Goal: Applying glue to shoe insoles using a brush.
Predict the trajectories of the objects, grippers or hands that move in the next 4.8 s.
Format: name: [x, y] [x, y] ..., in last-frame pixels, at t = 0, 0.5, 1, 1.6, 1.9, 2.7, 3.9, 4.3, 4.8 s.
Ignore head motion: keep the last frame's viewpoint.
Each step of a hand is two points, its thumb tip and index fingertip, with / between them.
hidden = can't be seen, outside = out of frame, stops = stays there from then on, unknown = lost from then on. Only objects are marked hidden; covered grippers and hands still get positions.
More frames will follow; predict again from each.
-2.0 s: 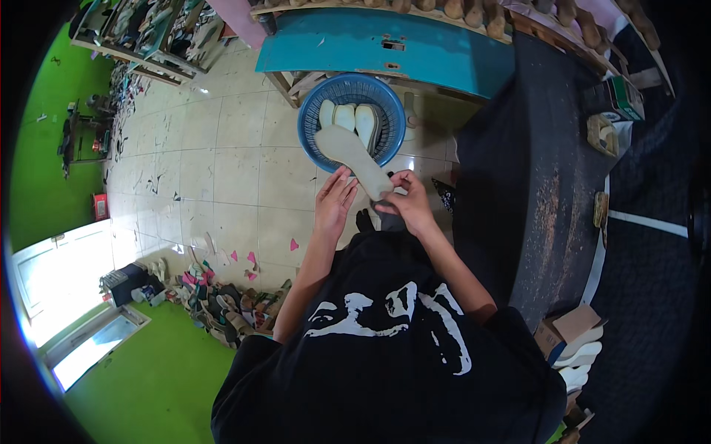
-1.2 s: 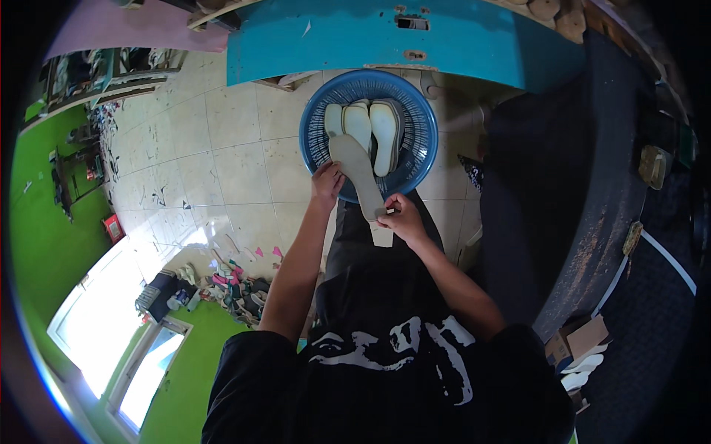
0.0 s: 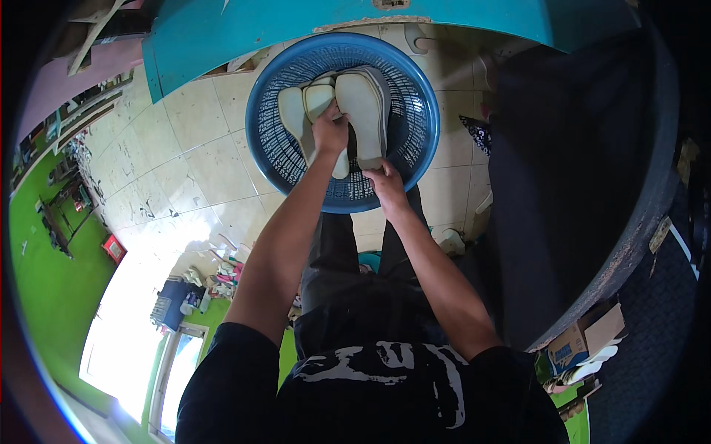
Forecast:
grey insole with brown underside: hidden hidden hidden hidden hidden hidden [619, 343] [623, 371] [639, 296]
left hand: [348, 116]/[340, 102] [350, 151]/[344, 135] [404, 200]/[399, 193] [491, 288]/[505, 278] [514, 308]/[529, 300] [580, 325]/[584, 324] [633, 322]/[629, 316] [634, 349]/[636, 349] [656, 252]/[657, 254]
right hand: [361, 172]/[364, 158] [380, 172]/[381, 162] [461, 191]/[461, 190] [515, 297]/[508, 298] [528, 310]/[520, 313] [559, 334]/[556, 338] [612, 331]/[610, 333] [613, 357]/[613, 358] [600, 298]/[600, 298]

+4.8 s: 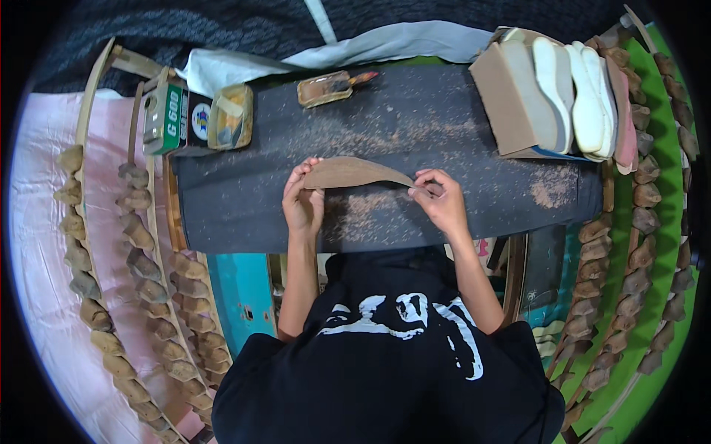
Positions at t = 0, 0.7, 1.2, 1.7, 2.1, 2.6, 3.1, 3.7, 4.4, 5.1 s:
grey insole with brown underside: [355, 172] [347, 178] [348, 179] [346, 178] [346, 178] [346, 178] [343, 180] [343, 182] [346, 180] [348, 179]
glue brush with red-tipped handle: [354, 81] [354, 81] [354, 81] [354, 81] [334, 78] [334, 79] [379, 163] [393, 149] [374, 175] [347, 184]
left hand: [303, 179]/[306, 169] [321, 186]/[308, 172] [322, 189]/[309, 176] [315, 158]/[303, 135] [324, 137]/[306, 109] [325, 137]/[310, 110] [329, 202]/[310, 172] [335, 208]/[315, 178] stops
right hand: [410, 193]/[417, 185] [399, 172]/[406, 157] [401, 176]/[403, 161] [376, 116]/[384, 104] [334, 84]/[339, 80] [339, 87]/[338, 82] [380, 162]/[382, 159] [386, 155]/[394, 144] [377, 172]/[383, 165] [352, 183]/[354, 175]

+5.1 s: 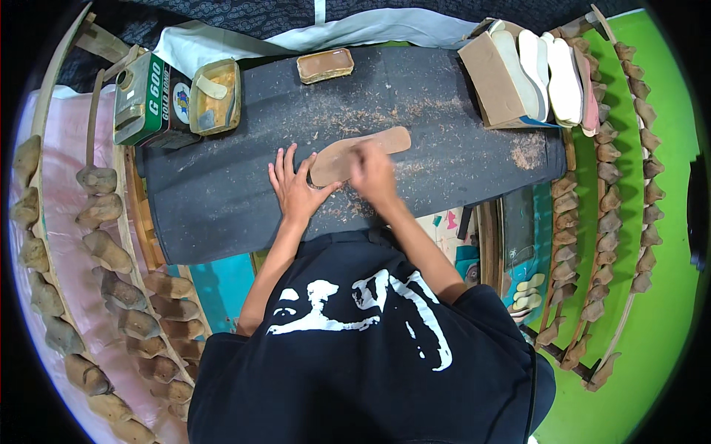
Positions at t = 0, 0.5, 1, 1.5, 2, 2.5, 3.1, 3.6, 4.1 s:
grey insole with brown underside: [353, 153] [358, 151] [347, 154] [360, 140] [360, 140] [357, 139] [352, 143] stops
glue brush with red-tipped handle: [359, 157] [434, 117] [359, 115] [327, 133] [323, 141] [331, 148] [327, 164] [340, 164] [365, 148]
right hand: [355, 158]/[358, 149] [425, 119]/[430, 114] [349, 130]/[354, 121] [323, 146]/[324, 136] [315, 153]/[319, 144] [321, 156]/[324, 148] [323, 167]/[326, 160] [330, 173]/[331, 162] [349, 157]/[356, 154]

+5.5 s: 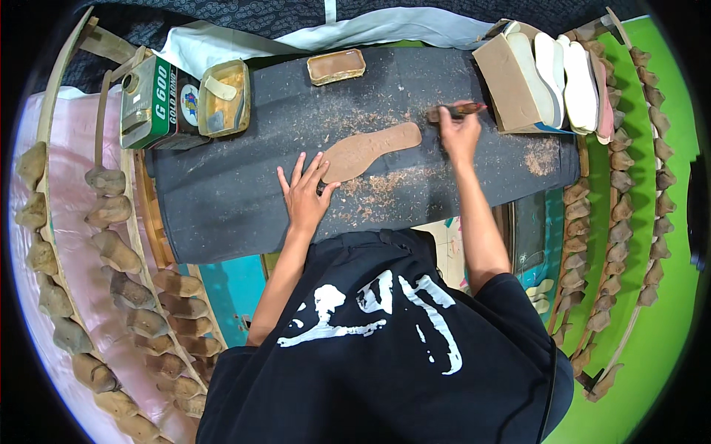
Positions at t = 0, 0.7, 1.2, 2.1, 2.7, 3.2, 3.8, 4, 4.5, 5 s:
glue brush with red-tipped handle: [457, 111] [386, 139] [449, 113] [337, 180] [325, 175] [393, 62] [371, 59] [372, 59] [361, 55] [361, 55]
right hand: [443, 109]/[450, 107] [389, 137]/[389, 128] [433, 121]/[440, 114] [343, 184]/[337, 172] [335, 182]/[332, 169] [385, 68]/[386, 67] [360, 69]/[364, 66] [366, 70]/[377, 63] [416, 129]/[421, 127] [411, 144]/[418, 131]

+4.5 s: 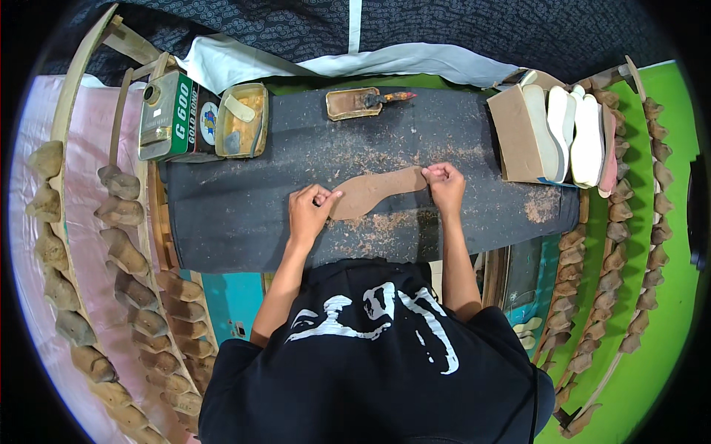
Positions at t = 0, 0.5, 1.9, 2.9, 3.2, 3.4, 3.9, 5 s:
grey insole with brown underside: [378, 188] [375, 187] [347, 253] [351, 380] [345, 384] [340, 381] [344, 353] [326, 339]
left hand: [336, 193]/[327, 196] [340, 215]/[325, 196] [300, 283]/[289, 270] [362, 381]/[346, 380] [354, 384]/[343, 383] [348, 382]/[339, 380] [353, 353]/[347, 351] [340, 342]/[332, 339]
right hand: [425, 170]/[430, 168] [418, 184]/[426, 172] [402, 228]/[395, 213] [379, 362]/[363, 359] [366, 364]/[356, 363] [363, 363]/[354, 361] [370, 348]/[359, 345] [354, 337]/[346, 334]

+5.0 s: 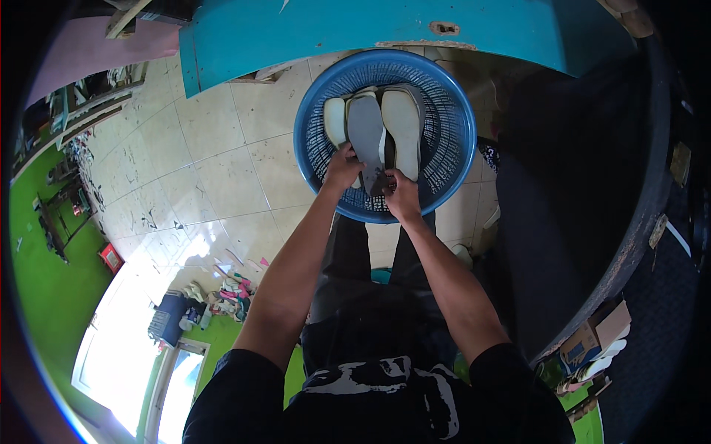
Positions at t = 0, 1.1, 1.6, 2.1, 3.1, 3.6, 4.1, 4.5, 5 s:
white insole with brown underside: [599, 366] [599, 366] [599, 366] [599, 366] [599, 366] [599, 366] [597, 360] [612, 362] [625, 279]
left hand: [365, 165]/[357, 145] [400, 188]/[401, 181] [541, 262]/[540, 252] [581, 286]/[592, 280] [593, 300]/[595, 296] [600, 352]/[602, 353] [611, 343]/[614, 343] [631, 343]/[636, 343] [626, 228]/[632, 226]
right hand: [384, 188]/[386, 172] [435, 224]/[443, 208] [534, 279]/[542, 268] [576, 287]/[584, 285] [582, 308]/[583, 308] [577, 355]/[577, 352] [582, 354]/[581, 347] [581, 353]/[582, 347] [601, 292]/[601, 281]

